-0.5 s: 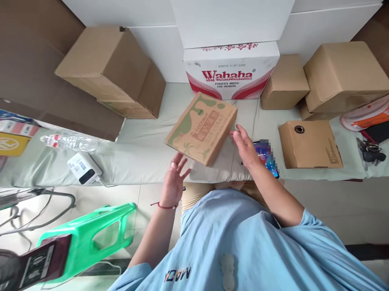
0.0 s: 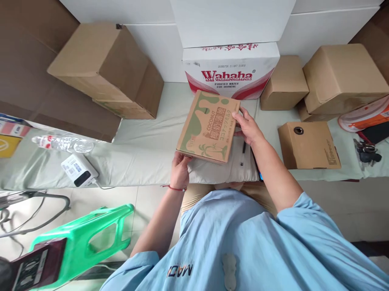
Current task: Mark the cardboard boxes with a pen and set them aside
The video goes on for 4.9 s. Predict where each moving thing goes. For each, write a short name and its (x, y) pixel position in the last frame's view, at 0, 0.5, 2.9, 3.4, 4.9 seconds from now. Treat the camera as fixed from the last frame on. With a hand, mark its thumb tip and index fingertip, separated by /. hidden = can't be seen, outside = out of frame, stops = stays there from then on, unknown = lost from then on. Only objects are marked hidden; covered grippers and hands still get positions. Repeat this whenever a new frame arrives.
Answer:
green-printed coconut cardboard box: (208, 126) (219, 141) (211, 165) (205, 175) (227, 155)
left hand: (191, 155)/(187, 149) (205, 175)/(200, 158) (161, 176)/(162, 167) (165, 192)/(153, 167) (206, 186)/(189, 158)

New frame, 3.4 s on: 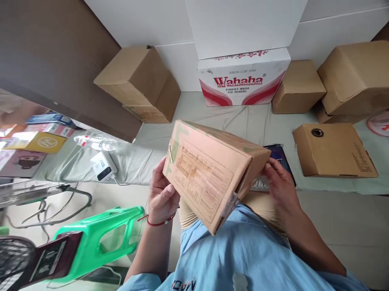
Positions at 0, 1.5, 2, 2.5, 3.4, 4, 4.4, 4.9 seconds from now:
green-printed coconut cardboard box: (213, 171) (240, 152) (213, 155) (220, 157) (227, 89) (224, 95) (215, 133) (216, 134)
left hand: (172, 184)/(164, 160) (213, 185)/(197, 154) (188, 170)/(184, 156) (189, 176)/(195, 172) (217, 141)/(221, 138) (200, 150)/(204, 152) (195, 159)/(183, 142) (224, 166)/(229, 155)
right hand: (267, 163)/(262, 156) (270, 162)/(263, 159) (255, 178)/(251, 166) (247, 173)/(236, 161) (294, 113)/(292, 108) (244, 111)/(249, 89) (245, 169)/(241, 164) (248, 167)/(249, 154)

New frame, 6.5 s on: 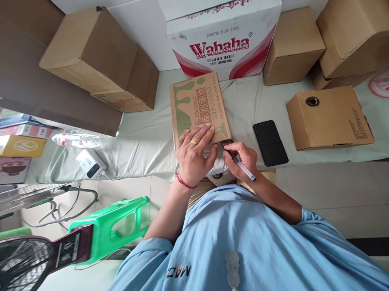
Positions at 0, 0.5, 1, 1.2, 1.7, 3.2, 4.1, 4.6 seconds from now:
green-printed coconut cardboard box: (200, 112) (200, 112) (200, 111) (200, 111) (200, 111) (199, 112) (198, 118) (199, 121)
pen with black grip: (241, 165) (242, 163) (246, 161) (248, 160) (247, 165) (245, 156) (239, 149) (239, 149)
smartphone: (270, 143) (270, 143) (270, 143) (270, 143) (270, 143) (270, 143) (268, 143) (255, 150)
left hand: (215, 144)/(216, 129) (215, 145)/(216, 129) (215, 145)/(216, 128) (215, 144)/(216, 129) (215, 144)/(216, 129) (215, 145)/(216, 129) (216, 147)/(219, 133) (198, 155)/(186, 145)
right hand: (224, 153)/(223, 150) (225, 152)/(226, 150) (230, 151)/(231, 149) (232, 149)/(232, 148) (228, 153)/(228, 149) (247, 149)/(238, 144) (261, 156)/(280, 144) (251, 163)/(260, 146)

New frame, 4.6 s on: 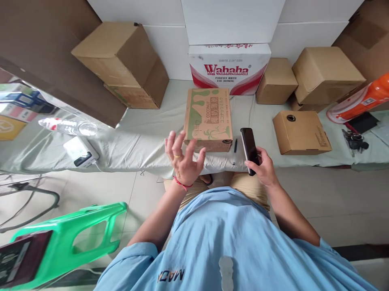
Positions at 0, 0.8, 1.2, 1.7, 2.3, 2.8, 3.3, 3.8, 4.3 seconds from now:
green-printed coconut cardboard box: (208, 119) (213, 121) (208, 121) (191, 114) (190, 117) (194, 120) (193, 131) (191, 133) (197, 128)
smartphone: (249, 150) (252, 140) (269, 141) (242, 130) (230, 122) (244, 123) (253, 147) (247, 145) (247, 145)
left hand: (203, 148)/(195, 137) (202, 146)/(184, 131) (203, 146)/(201, 132) (210, 141)/(219, 132) (212, 144)/(220, 139) (211, 147)/(220, 139) (197, 167)/(196, 164) (145, 155)/(159, 148) (168, 145)/(177, 137)
right hand: (245, 161)/(252, 149) (244, 152)/(243, 137) (259, 151)/(251, 132) (226, 155)/(243, 127) (214, 142)/(240, 116) (226, 143)/(253, 121) (249, 159)/(261, 147) (229, 146)/(222, 147) (214, 147)/(212, 138)

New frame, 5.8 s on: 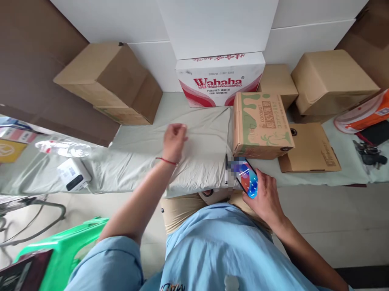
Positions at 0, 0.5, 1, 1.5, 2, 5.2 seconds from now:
plain brown cardboard box: (101, 74) (101, 74) (149, 116) (190, 151) (188, 153) (200, 167)
smartphone: (246, 177) (249, 178) (248, 177) (252, 179) (238, 191) (217, 180)
left hand: (196, 128)/(192, 129) (92, 82)/(15, 46) unknown
right hand: (246, 189)/(255, 168) (252, 191)/(259, 168) (253, 191)/(256, 169) (257, 194)/(260, 172) (247, 208)/(244, 181) (232, 179)/(225, 163)

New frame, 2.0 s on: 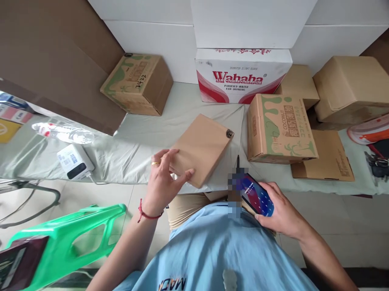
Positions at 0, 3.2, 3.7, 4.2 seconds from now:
plain brown cardboard box: (201, 150) (215, 166) (183, 188) (166, 165)
smartphone: (255, 195) (257, 187) stops
left hand: (195, 175)/(182, 153) (169, 183)/(157, 174) unknown
right hand: (257, 211)/(256, 184) (253, 182)/(242, 165) (227, 212)/(221, 189) (208, 208)/(196, 194)

